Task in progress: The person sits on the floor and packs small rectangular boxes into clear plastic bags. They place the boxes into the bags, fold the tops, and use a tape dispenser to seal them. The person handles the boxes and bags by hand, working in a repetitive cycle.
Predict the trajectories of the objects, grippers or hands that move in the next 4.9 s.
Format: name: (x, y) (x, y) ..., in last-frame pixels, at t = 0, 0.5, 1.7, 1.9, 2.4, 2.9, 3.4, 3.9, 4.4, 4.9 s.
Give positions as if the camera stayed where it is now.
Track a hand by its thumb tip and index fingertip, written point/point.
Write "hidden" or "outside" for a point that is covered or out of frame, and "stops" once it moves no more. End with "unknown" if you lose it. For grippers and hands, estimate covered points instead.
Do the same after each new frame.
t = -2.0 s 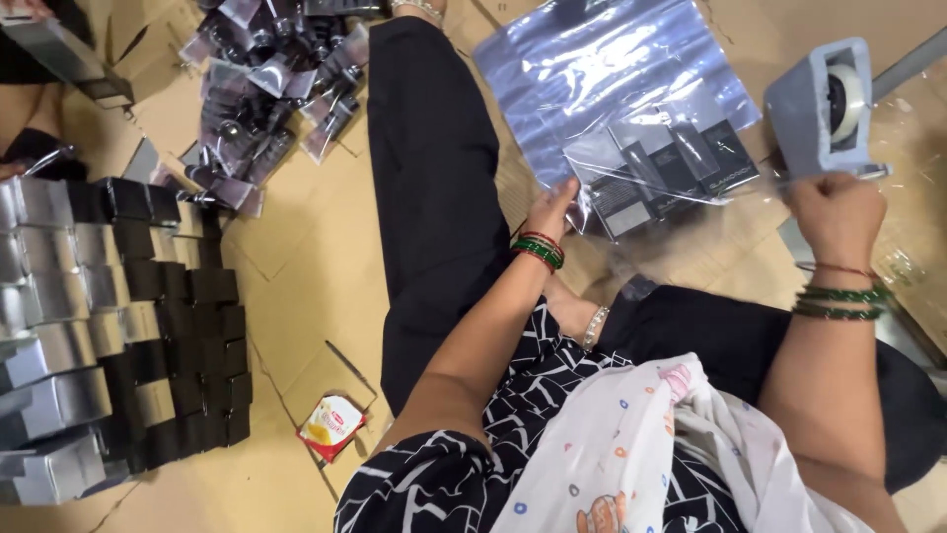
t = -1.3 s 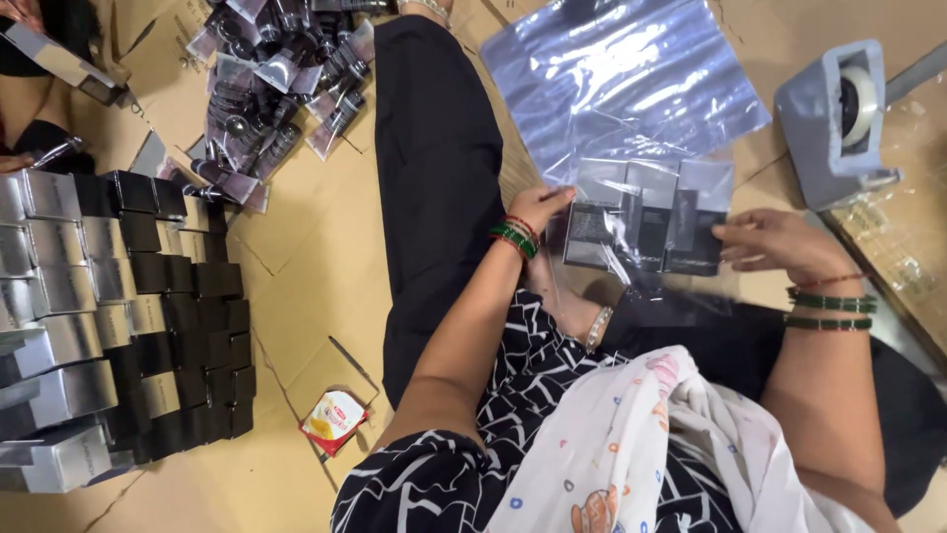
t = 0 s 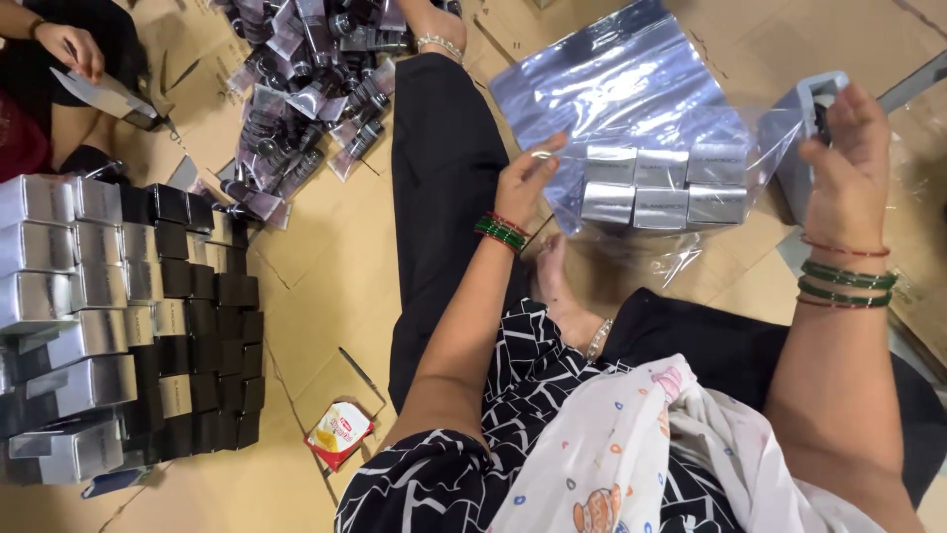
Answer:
clear plastic bag of silver and black boxes: (664, 185) (648, 207) (639, 201) (643, 215) (646, 206) (675, 176) (692, 183) (695, 177) (690, 178) (701, 167)
left hand: (556, 166)/(559, 144) (537, 168)/(550, 163) (513, 157)/(523, 149) (531, 180)/(541, 164) (564, 212)/(561, 174) (625, 202)/(594, 141) (638, 220)/(616, 158) (626, 226)/(603, 168) (626, 227)/(595, 146) (651, 209)/(620, 131)
right hand: (809, 157)/(843, 103) (805, 149)/(810, 133) (758, 246)/(772, 183) (728, 245)/(730, 186) (710, 243)/(717, 210) (720, 244)/(730, 199) (704, 226)/(730, 187) (688, 243)/(731, 186) (708, 237)/(789, 148) (701, 219)/(743, 169)

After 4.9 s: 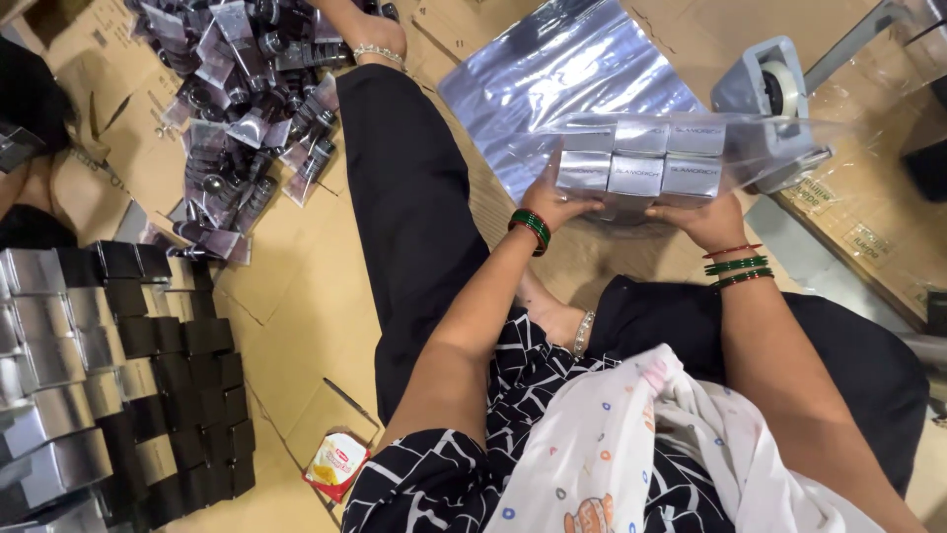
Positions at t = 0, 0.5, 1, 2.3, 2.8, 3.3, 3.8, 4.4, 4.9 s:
clear plastic bag of silver and black boxes: (641, 163) (642, 175) (645, 163) (637, 154) (622, 126) (608, 196) (616, 180) (593, 190) (616, 211)
left hand: (600, 209)/(560, 136) (577, 229)/(556, 167) (585, 222)/(557, 158) (594, 194)/(568, 174) (590, 145)/(553, 156) (594, 203)/(543, 135) (583, 223)/(536, 130) (463, 177)/(471, 169) (522, 160)/(546, 149)
right hand: (648, 214)/(680, 160) (642, 242)/(675, 172) (651, 214)/(681, 171) (649, 194)/(698, 162) (670, 149)/(721, 116) (651, 183)/(688, 115) (670, 177)/(704, 83) (735, 142)/(739, 122) (820, 128)/(801, 114)

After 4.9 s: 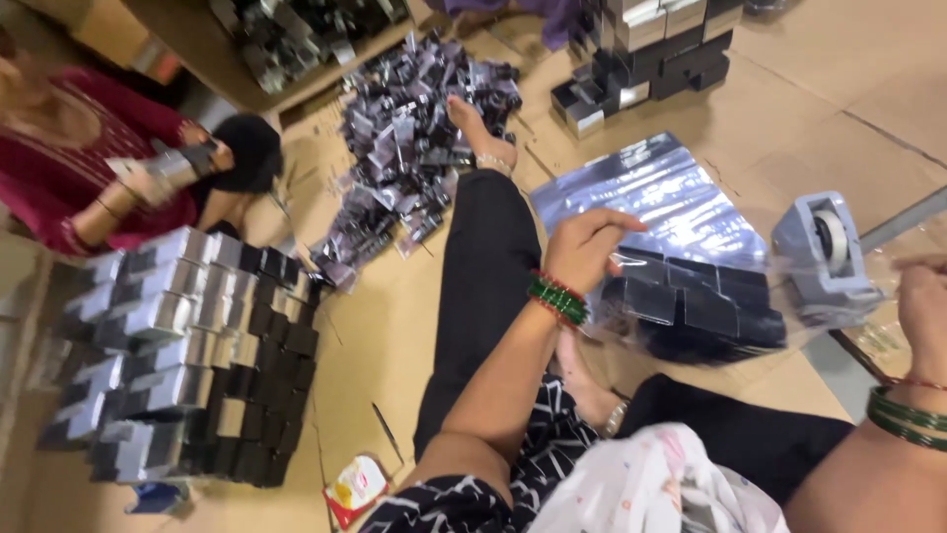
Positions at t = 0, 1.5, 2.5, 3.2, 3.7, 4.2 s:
clear plastic bag of silver and black boxes: (691, 305) (680, 299) (667, 294) (671, 313) (666, 294) (668, 301)
left hand: (618, 230)/(640, 227) (626, 282)/(622, 265) (588, 252)/(583, 249) (663, 286)/(657, 267) (647, 268)/(646, 269) (652, 273)/(659, 271)
right hand: (915, 282)/(894, 266) (790, 259)/(793, 258) (859, 270)/(851, 282) (855, 275)/(837, 284) (870, 276)/(857, 289) (689, 281)/(693, 274)

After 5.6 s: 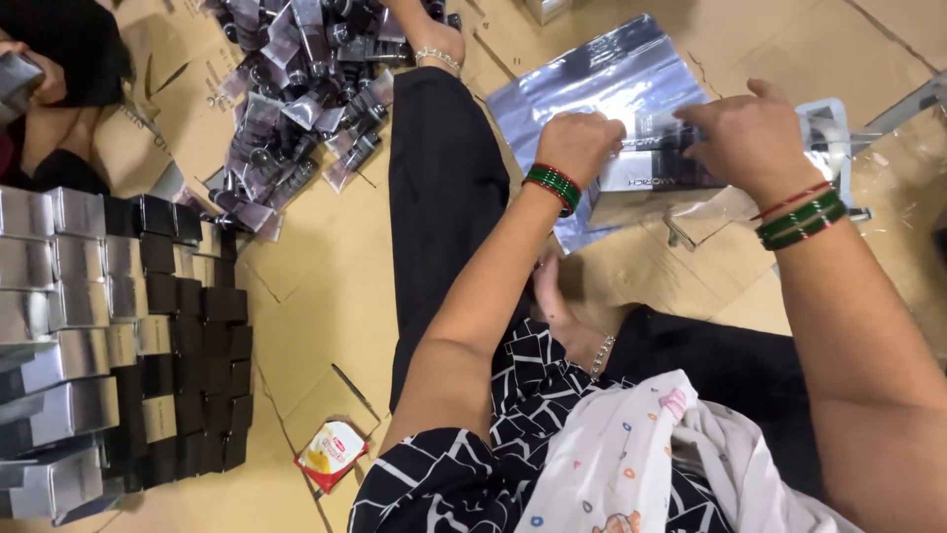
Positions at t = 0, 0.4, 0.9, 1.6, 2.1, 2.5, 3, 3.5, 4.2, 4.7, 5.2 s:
clear plastic bag of silver and black boxes: (654, 166) (674, 176) (671, 171) (653, 190) (638, 197) (638, 189) (645, 184) (642, 186) (662, 186) stops
left hand: (617, 144)/(609, 145) (661, 158)/(658, 155) (660, 138)/(661, 136) (648, 170)/(639, 143) (530, 176)/(559, 160) (550, 175)/(574, 160) (556, 170)/(580, 155) (550, 173)/(572, 154) (696, 188)/(684, 130) (685, 165)/(671, 157) (690, 160)/(677, 154)
right hand: (690, 148)/(688, 124) (707, 142)/(709, 131) (847, 190)/(850, 181) (732, 226)/(716, 196) (698, 240)/(682, 189) (704, 227)/(691, 190) (690, 243)/(698, 186) (698, 237)/(704, 156) (892, 152)/(844, 150) (846, 152)/(881, 121) (764, 162)/(773, 144)

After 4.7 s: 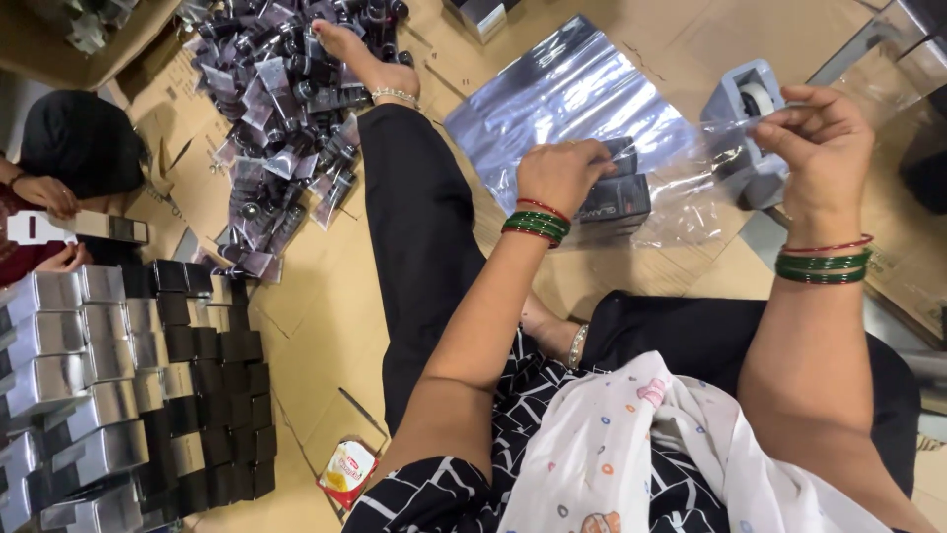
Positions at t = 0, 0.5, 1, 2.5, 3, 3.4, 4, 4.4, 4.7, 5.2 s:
clear plastic bag of silver and black boxes: (604, 190) (600, 187) (587, 197) (585, 209) (592, 208) (590, 204) (589, 201) (592, 201) (590, 202) (603, 204)
left hand: (614, 166)/(601, 159) (614, 162)/(602, 157) (597, 166)/(590, 164) (464, 159)/(485, 145) (500, 173)/(523, 168) (497, 173)/(532, 153) (490, 170)/(538, 150) (497, 173)/(541, 151) (484, 168)/(519, 142) (630, 201)/(630, 146)
right hand: (764, 129)/(790, 94) (681, 153)/(683, 136) (725, 215)/(710, 209) (655, 270)/(643, 216) (632, 259)/(629, 214) (629, 266)/(630, 197) (628, 267)/(633, 196) (632, 260)/(640, 184) (631, 266)/(641, 174) (627, 261)/(637, 184)

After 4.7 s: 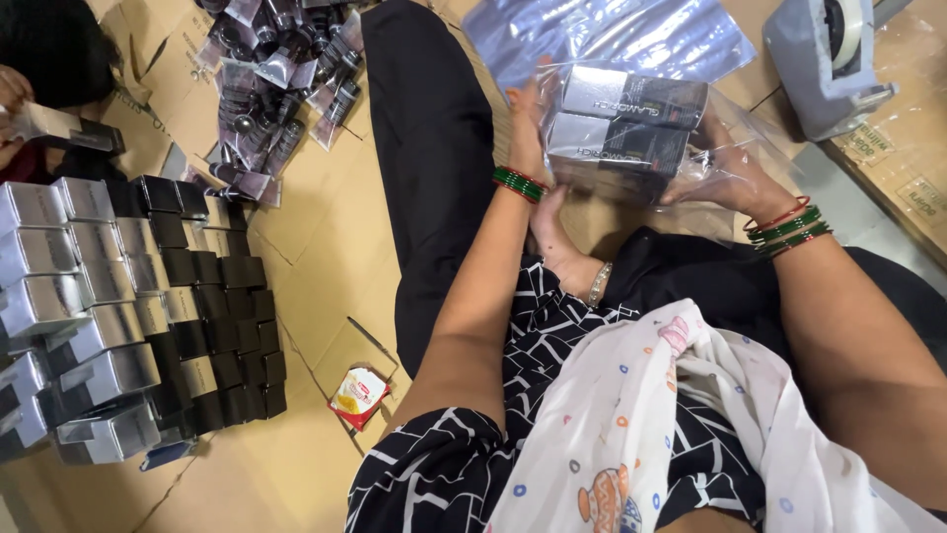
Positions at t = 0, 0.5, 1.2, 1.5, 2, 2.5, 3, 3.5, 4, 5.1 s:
clear plastic bag of silver and black boxes: (623, 130) (639, 132) (640, 134) (640, 130) (643, 132) (636, 146) (636, 144) (624, 133) (628, 133) (636, 150)
left hand: (503, 89)/(543, 56) (675, 129)/(680, 60) (668, 129)/(680, 90) (673, 127)/(687, 90) (663, 120)/(673, 102) (662, 102)/(662, 95) (655, 96)/(671, 92) (577, 111)/(585, 63) (529, 79)/(526, 46) (630, 105)/(626, 108)
right hand: (664, 205)/(686, 95) (659, 198)/(678, 108) (653, 207)/(675, 109) (654, 202)/(666, 118) (671, 201)/(685, 120) (902, 151)/(849, 136) (761, 159)/(801, 105) (702, 142)/(713, 126) (696, 141)/(710, 120) (685, 144)/(692, 123)

